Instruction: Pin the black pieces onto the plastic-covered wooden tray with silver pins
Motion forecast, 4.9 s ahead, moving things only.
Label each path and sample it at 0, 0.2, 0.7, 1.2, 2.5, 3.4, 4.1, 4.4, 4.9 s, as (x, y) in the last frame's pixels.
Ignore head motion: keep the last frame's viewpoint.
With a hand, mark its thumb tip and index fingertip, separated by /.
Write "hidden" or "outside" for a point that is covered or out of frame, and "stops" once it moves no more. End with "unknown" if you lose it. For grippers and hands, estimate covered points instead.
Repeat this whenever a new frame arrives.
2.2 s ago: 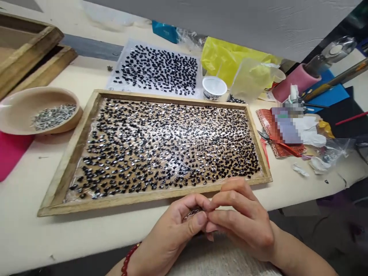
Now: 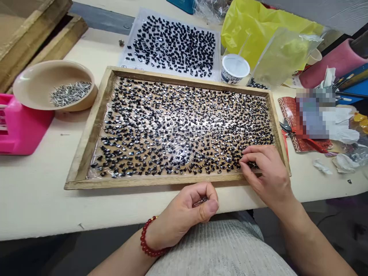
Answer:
silver pin: hidden (211, 208) (210, 209) (209, 209) (208, 219) (214, 203) (241, 157) hidden hidden
left hand: (221, 200)/(210, 212) (215, 190)/(203, 218) (213, 191)/(201, 219) (212, 192)/(201, 220) (212, 200)/(199, 228) (218, 208)/(209, 208) (229, 193)/(234, 208) (229, 192)/(235, 205) (228, 190)/(230, 208)
right hand: (243, 162)/(241, 163) (239, 160)/(238, 162) (237, 160)/(235, 162) (237, 160)/(236, 162) (210, 166)/(211, 172) (220, 200)/(216, 202) (245, 158)/(245, 160) (242, 154)/(241, 158) (241, 155)/(240, 160)

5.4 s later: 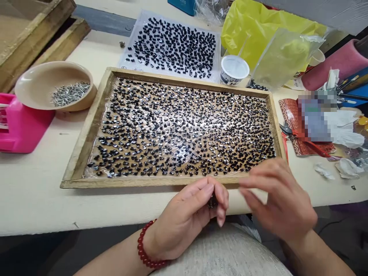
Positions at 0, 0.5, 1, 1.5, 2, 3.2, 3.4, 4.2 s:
bunch of silver pins: (213, 201) (223, 193) (219, 195) (225, 209) (222, 199) (219, 204) (217, 208) (212, 213)
silver pin: hidden hidden (239, 192) (247, 217) (247, 191) (234, 156) (234, 156) hidden
left hand: (215, 182)/(225, 202) (220, 176)/(236, 181) (242, 199)/(240, 201) (254, 220)/(243, 225) (241, 200)/(243, 212) (235, 202)/(239, 214) (240, 208)/(236, 223) (243, 219)/(229, 237)
right hand: (238, 186)/(234, 183) (228, 202)/(219, 207) (244, 197)/(242, 201) (249, 224)/(252, 218) (248, 186)/(250, 190) (238, 154)/(237, 156) (238, 154)/(237, 156) (237, 178)/(233, 175)

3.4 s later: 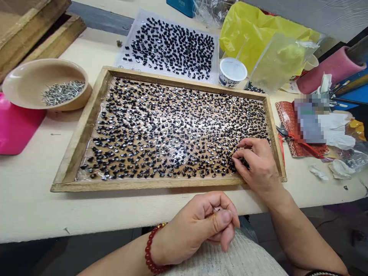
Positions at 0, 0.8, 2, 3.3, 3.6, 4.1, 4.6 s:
bunch of silver pins: (216, 210) (210, 216) (214, 211) hidden hidden hidden (215, 222)
left hand: (239, 210)/(235, 225) (242, 221)/(228, 240) (243, 217)/(227, 224) (234, 201)/(235, 207) (234, 203)/(230, 224) (233, 201)/(237, 207) (254, 243)/(228, 234)
right hand: (236, 155)/(235, 158) (235, 179)/(232, 177) (240, 158)/(238, 161) (242, 164)/(240, 167) (239, 162)/(238, 166) (241, 166)/(242, 167) (240, 230)/(230, 226)

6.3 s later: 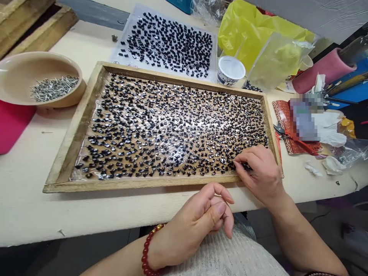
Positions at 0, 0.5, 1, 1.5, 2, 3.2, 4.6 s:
bunch of silver pins: (209, 213) (208, 213) (205, 211) (206, 204) hidden hidden hidden
left hand: (231, 200)/(231, 207) (239, 213)/(223, 229) (240, 215)/(228, 230) (235, 208)/(217, 215) (234, 196)/(236, 209) (233, 194)/(222, 220) (234, 203)/(231, 218)
right hand: (238, 160)/(237, 164) (236, 160)/(234, 164) (235, 161)/(234, 163) (227, 215)/(229, 215) (249, 177)/(250, 179) (243, 161)/(242, 161) (232, 165)/(231, 170)

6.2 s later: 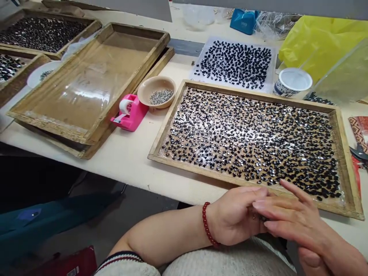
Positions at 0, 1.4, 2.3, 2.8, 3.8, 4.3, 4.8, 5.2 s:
bunch of silver pins: (256, 217) (265, 215) (267, 209) (266, 207) (265, 204) (269, 216) hidden hidden
silver pin: hidden hidden hidden hidden (287, 228) (288, 176) (285, 176) hidden
left hand: (272, 189)/(282, 204) (300, 232)/(287, 232) (298, 218)/(284, 219) (290, 211)/(281, 230) (301, 223)/(272, 211) (284, 202)/(289, 211) (278, 193)/(279, 224) (286, 209)/(287, 214)

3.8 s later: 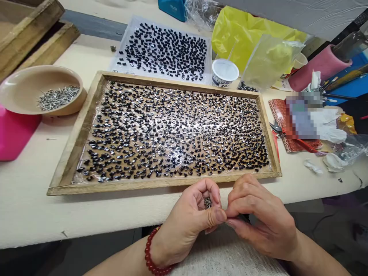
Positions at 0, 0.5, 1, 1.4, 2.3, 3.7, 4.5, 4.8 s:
bunch of silver pins: (208, 202) (213, 213) hidden hidden (215, 218) (209, 202) (210, 201) (212, 213)
silver pin: (226, 219) (232, 163) (230, 163) hidden hidden hidden hidden hidden
silver pin: hidden hidden hidden hidden (237, 228) (236, 159) hidden hidden
silver pin: hidden hidden hidden hidden hidden (225, 214) (231, 202) (238, 162)
left hand: (233, 212)/(217, 205) (225, 193)/(230, 200) (217, 187)/(221, 218) (225, 200)/(229, 202) (246, 224)/(230, 228) (232, 202)/(221, 209) (229, 199)/(228, 204) (223, 194)/(228, 196)
right hand: (228, 216)/(227, 219) (237, 163)/(237, 168) (234, 161)/(234, 167) (233, 163)/(233, 166) (240, 224)/(239, 228) (240, 160)/(239, 161) (238, 194)/(239, 198) (243, 162)/(242, 166)

